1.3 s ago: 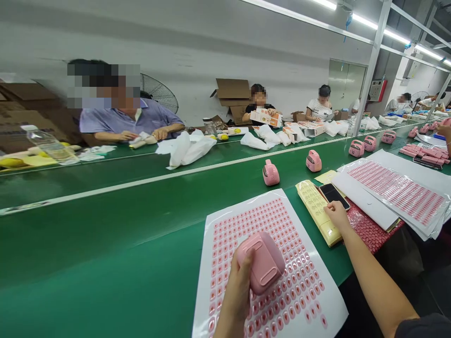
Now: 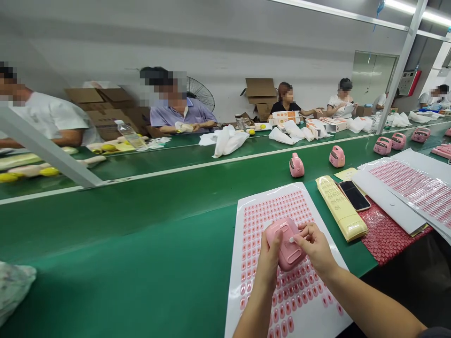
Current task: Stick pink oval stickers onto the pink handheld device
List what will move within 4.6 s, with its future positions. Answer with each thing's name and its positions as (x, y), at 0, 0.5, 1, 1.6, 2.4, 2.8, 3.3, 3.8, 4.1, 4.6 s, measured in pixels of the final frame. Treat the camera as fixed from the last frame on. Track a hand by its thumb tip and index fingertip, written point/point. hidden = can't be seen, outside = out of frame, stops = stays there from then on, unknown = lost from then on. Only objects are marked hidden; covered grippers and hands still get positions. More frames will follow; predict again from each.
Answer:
pink handheld device with handle: (285, 243) (284, 243) (274, 248) (262, 251) (234, 260) (233, 262) (233, 262) (233, 261) (233, 261) (237, 259)
pink oval sticker: hidden hidden hidden hidden (263, 250) (240, 257) (239, 259) (239, 259) (240, 259) hidden
left hand: (279, 228)/(278, 223) (280, 228)/(277, 223) (277, 241)/(268, 230) (236, 242)/(253, 232) (206, 274)/(227, 241) (209, 278)/(234, 242) (213, 276)/(240, 241) (212, 275)/(243, 238) (216, 272)/(249, 235) (220, 267)/(236, 240)
right hand: (292, 236)/(296, 242) (294, 245)/(292, 251) (314, 219)/(315, 221) (317, 247)/(314, 235) (263, 250)/(269, 253) (239, 255)/(243, 260) (245, 253)/(243, 259) (243, 253)/(246, 261) (246, 253)/(246, 261) (243, 256)/(257, 227)

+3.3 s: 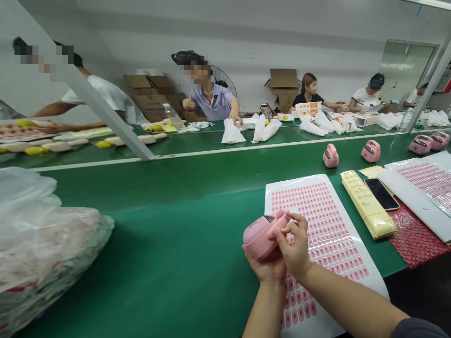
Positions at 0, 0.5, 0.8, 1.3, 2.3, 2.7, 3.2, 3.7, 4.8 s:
pink handheld device with handle: (264, 237) (264, 236) (265, 236) (267, 235) (272, 231) (299, 233) (314, 241) stops
pink oval sticker: hidden hidden hidden hidden (311, 291) (321, 224) (314, 229) (312, 229) hidden
left hand: (246, 246)/(267, 220) (246, 245)/(270, 218) (250, 243)/(275, 216) (252, 240)/(264, 219) (253, 235)/(263, 217) (313, 251)/(282, 225) (322, 252)/(302, 228) stops
right hand: (277, 230)/(275, 235) (276, 230)/(278, 238) (278, 230)/(277, 238) (273, 233)/(285, 209) (313, 305)/(311, 312) (325, 226)/(326, 232) (314, 230)/(316, 232) (314, 229)/(313, 234) (312, 243)/(301, 210)

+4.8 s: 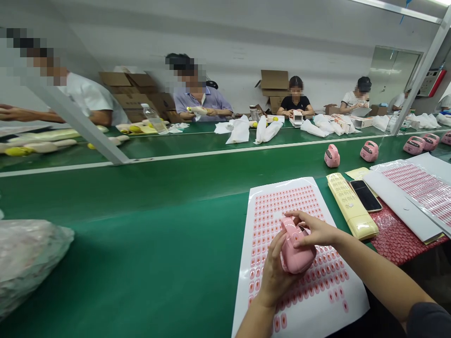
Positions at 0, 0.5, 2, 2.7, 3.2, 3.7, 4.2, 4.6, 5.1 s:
pink handheld device with handle: (297, 249) (298, 250) (285, 160) (299, 160) stops
left hand: (303, 259)/(284, 237) (304, 258)/(286, 239) (302, 270)/(303, 249) (304, 257)/(299, 239) (290, 256)/(283, 241) (287, 263)/(278, 242) (298, 249)/(285, 228) (297, 259)/(287, 236) (314, 295)/(313, 263)
right hand: (292, 251)/(284, 216) (286, 220)/(287, 217) (285, 160)/(288, 157) (308, 226)/(298, 214) (306, 218)/(298, 214) (306, 216)/(303, 211) stops

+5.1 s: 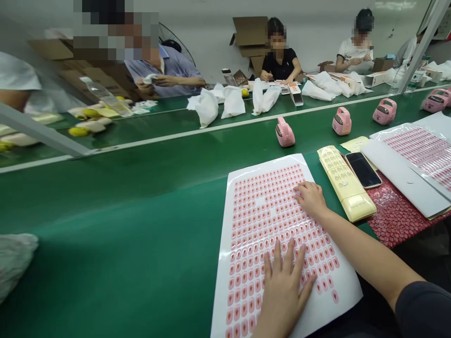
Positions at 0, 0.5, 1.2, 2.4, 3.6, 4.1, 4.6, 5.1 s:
left hand: (306, 274)/(304, 245) (281, 226)/(273, 211) (271, 215)/(269, 214) (261, 209)/(263, 207) (251, 211)/(253, 210) stops
right hand: (296, 195)/(292, 190) (296, 196)/(292, 192) (299, 199)/(292, 191) (274, 212)/(274, 203) (282, 209)/(281, 208) (291, 203)/(289, 202) stops

